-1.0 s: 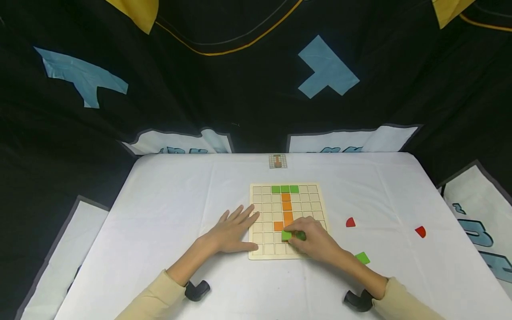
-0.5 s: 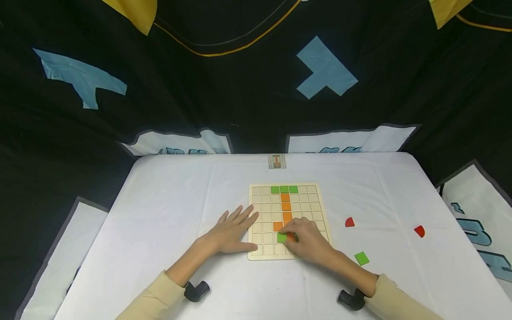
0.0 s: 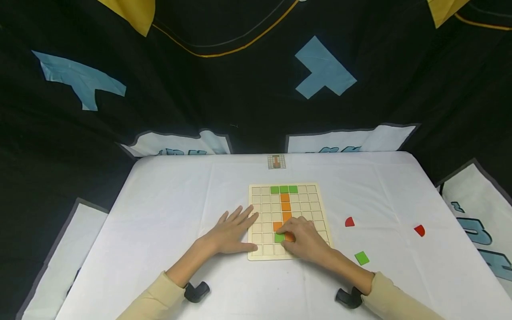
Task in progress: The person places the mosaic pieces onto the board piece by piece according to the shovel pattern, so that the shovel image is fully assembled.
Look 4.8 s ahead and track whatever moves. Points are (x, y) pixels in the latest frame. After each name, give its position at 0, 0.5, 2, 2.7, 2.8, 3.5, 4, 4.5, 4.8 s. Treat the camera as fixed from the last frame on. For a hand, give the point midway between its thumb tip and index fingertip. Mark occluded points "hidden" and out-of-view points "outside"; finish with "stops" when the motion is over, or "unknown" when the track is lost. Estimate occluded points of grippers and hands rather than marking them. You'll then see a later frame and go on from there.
green square tile: (362, 258) (362, 258) (362, 258) (362, 258) (362, 258) (341, 250) (313, 247) (296, 247) (293, 247)
right hand: (274, 237) (273, 237) (317, 242) (351, 258) (351, 258) (332, 251) (305, 248) (289, 247) (285, 247)

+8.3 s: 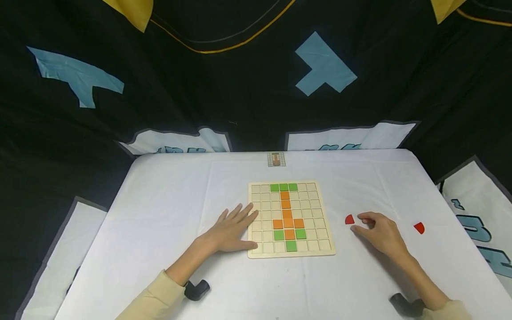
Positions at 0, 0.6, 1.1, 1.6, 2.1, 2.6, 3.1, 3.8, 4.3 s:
red quarter-circle tile: (350, 220) (345, 218) (317, 226) (289, 240) (282, 246) stops
right hand: (348, 222) (338, 220) (311, 228) (283, 241) (276, 247) (275, 247) (273, 246) (281, 243) (336, 226)

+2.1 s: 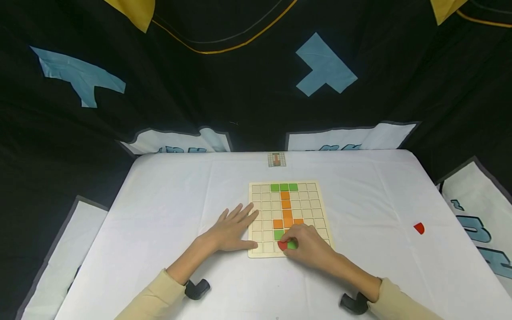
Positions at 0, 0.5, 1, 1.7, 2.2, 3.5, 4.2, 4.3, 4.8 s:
red quarter-circle tile: (419, 228) (419, 228) (419, 228) (419, 228) (419, 228) (420, 228) (403, 223) (394, 222) (344, 226)
right hand: (276, 247) (275, 246) (273, 246) (281, 243) (336, 226) (410, 228) (388, 224) (380, 223) (333, 226)

